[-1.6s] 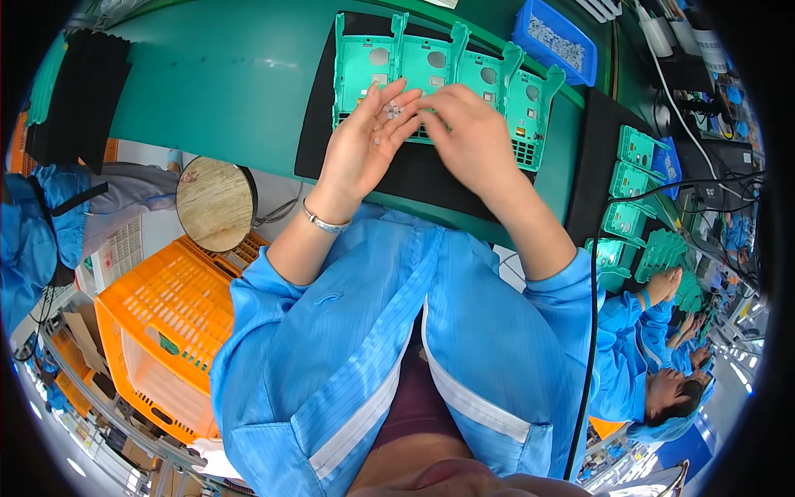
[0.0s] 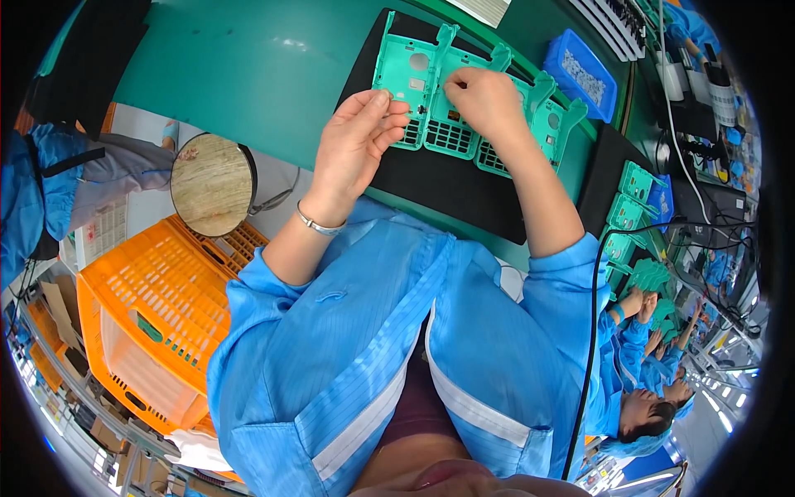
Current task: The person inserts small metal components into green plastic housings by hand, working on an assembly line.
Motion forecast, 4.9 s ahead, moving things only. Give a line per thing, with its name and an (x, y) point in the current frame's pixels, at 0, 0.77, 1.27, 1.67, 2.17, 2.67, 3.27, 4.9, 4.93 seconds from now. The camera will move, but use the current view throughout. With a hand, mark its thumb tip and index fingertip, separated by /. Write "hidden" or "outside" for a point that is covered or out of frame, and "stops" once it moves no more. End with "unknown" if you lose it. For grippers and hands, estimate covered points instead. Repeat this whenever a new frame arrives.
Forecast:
left hand: (378, 99)/(389, 92) (357, 96)/(365, 90) unknown
right hand: (454, 85)/(454, 86) (447, 86)/(451, 89) (455, 105)/(448, 82) (457, 109)/(445, 83) (448, 86)/(451, 87) (459, 98)/(454, 83) (403, 107)/(403, 99) (446, 117)/(437, 95) (457, 122)/(450, 101)

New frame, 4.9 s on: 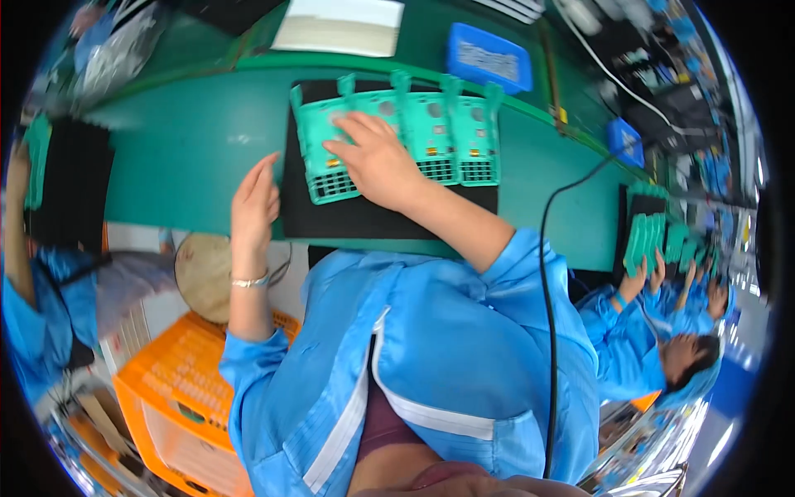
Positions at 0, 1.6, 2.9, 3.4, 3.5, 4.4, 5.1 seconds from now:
black foam mat with four green housings: (395, 157) (522, 157) (568, 179) stops
taped black foam mat with four green housings: hidden hidden hidden (174, 162) (174, 162) (186, 177) (408, 142)
left hand: (268, 168)/(279, 157) (343, 96)/(359, 93) (293, 115)/(309, 105) (319, 140)/(329, 133) (325, 152)/(334, 143) (245, 197)/(249, 188) (299, 155)/(309, 148)
right hand: (359, 157)/(343, 141) (556, 242)/(574, 252) (358, 162)/(362, 140) (404, 177)/(404, 158) (419, 179)/(417, 159) (279, 120)/(286, 112) (512, 114)/(514, 102)

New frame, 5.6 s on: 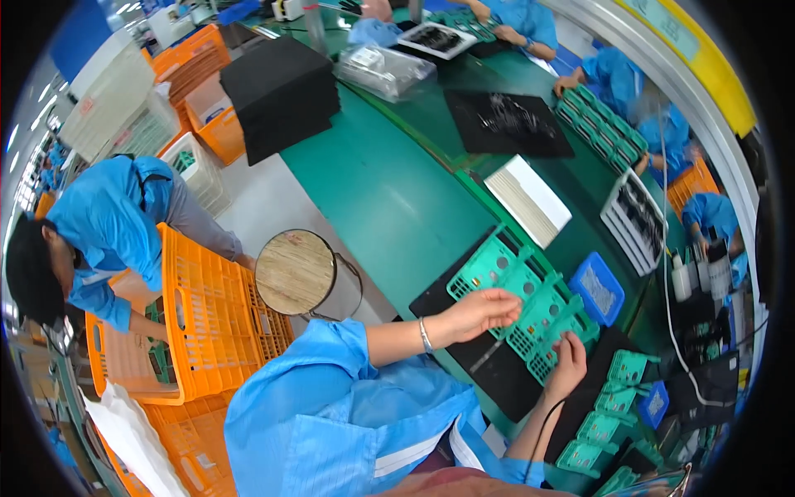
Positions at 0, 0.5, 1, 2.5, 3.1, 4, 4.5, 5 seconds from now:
left hand: (509, 296)/(517, 297) (507, 297)/(510, 299) (517, 320)/(526, 320) (507, 301)/(511, 301) (504, 295)/(508, 298) (487, 286)/(497, 288) (480, 278)/(487, 276) (484, 279)/(490, 280)
right hand: (565, 338)/(566, 330) (521, 322)/(525, 315) (547, 336)/(548, 335) (550, 338)/(554, 324) (518, 311)/(516, 308) (536, 300)/(536, 304) (533, 310)/(533, 306) (531, 310)/(531, 297)

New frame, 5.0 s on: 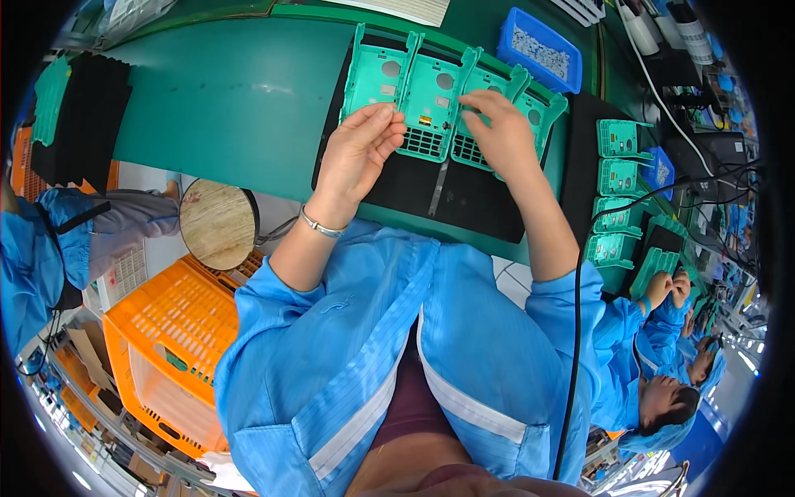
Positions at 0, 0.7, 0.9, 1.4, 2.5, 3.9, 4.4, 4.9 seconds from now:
left hand: (379, 109)/(390, 105) (378, 115)/(386, 111) (382, 116)/(391, 114) (342, 114)/(358, 108) (322, 112)/(330, 106) (329, 116)/(340, 112) (302, 113)/(331, 111) (294, 116)/(318, 114)
right hand: (469, 116)/(462, 99) (417, 123)/(414, 116) (409, 121)/(408, 114) (422, 93)/(423, 93) (416, 105)/(410, 91) (356, 121)/(357, 114) (370, 84)/(373, 84) (368, 80)/(373, 78)

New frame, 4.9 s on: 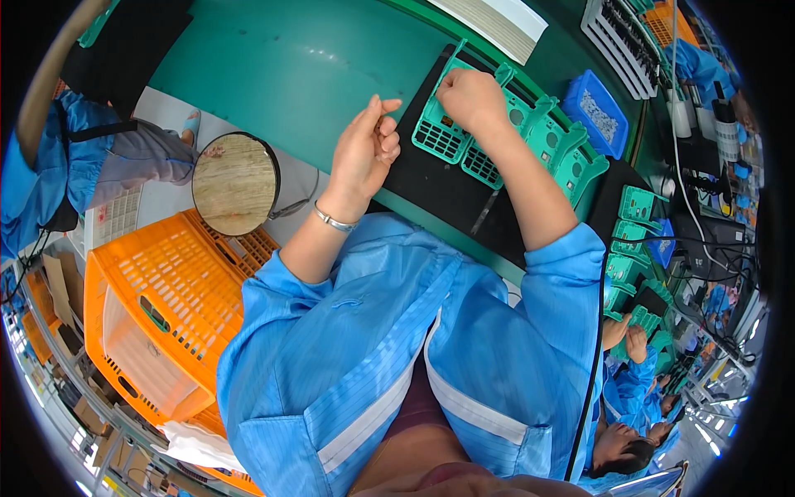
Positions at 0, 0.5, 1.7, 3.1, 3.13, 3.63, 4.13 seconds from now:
taped black foam mat with four green housings: (499, 162) (499, 162) (538, 218) (601, 253) (602, 253) (621, 263) (627, 268)
black foam mat with four green housings: hidden hidden hidden (405, 60) (405, 60) (405, 60) (323, 68)
left hand: (374, 101)/(397, 107) (370, 103)/(390, 107) (424, 105)/(423, 119) (616, 158)/(608, 159) (617, 160)/(611, 162) (626, 173)/(621, 176) (262, 11)/(259, 9)
right hand: (445, 91)/(447, 90) (449, 117)/(440, 96) (593, 225)/(588, 214) (580, 318)/(581, 312) (580, 318)/(581, 313) (596, 314)/(603, 311) (584, 186)/(586, 179)

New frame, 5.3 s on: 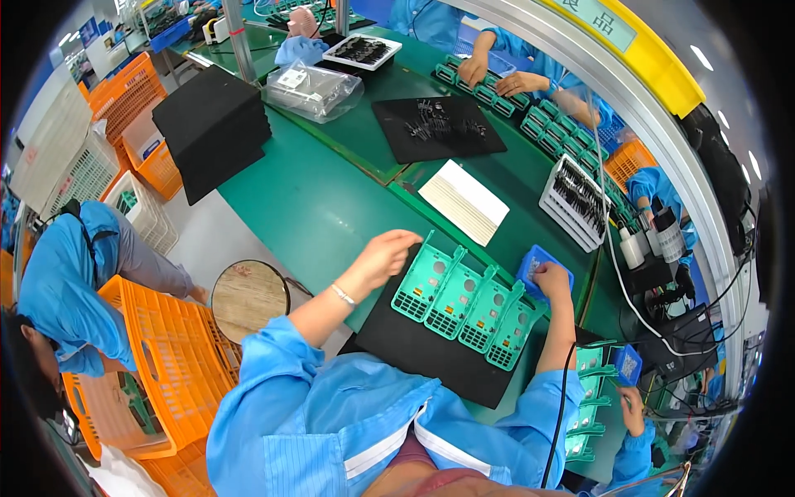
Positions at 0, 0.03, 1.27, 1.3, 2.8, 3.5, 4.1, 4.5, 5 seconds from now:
handful of small metal components: (539, 267) (538, 268) (464, 312) (463, 313) hidden hidden (450, 328) (450, 333) (433, 323)
left hand: (413, 241)/(418, 246) (420, 239)/(426, 243) (469, 283)/(486, 289) (469, 284)/(486, 290) (473, 317)/(479, 315) (462, 308)/(467, 307) (466, 311)/(469, 311) (463, 315)/(468, 313) (449, 306)/(457, 300)
right hand: (535, 278)/(539, 274) (536, 277)/(539, 274) (474, 323)/(476, 318) (474, 323)/(475, 319) (510, 328)/(508, 330) (506, 328)/(507, 328) (506, 339)/(505, 327) (477, 325)/(478, 322) (491, 323)/(491, 322)

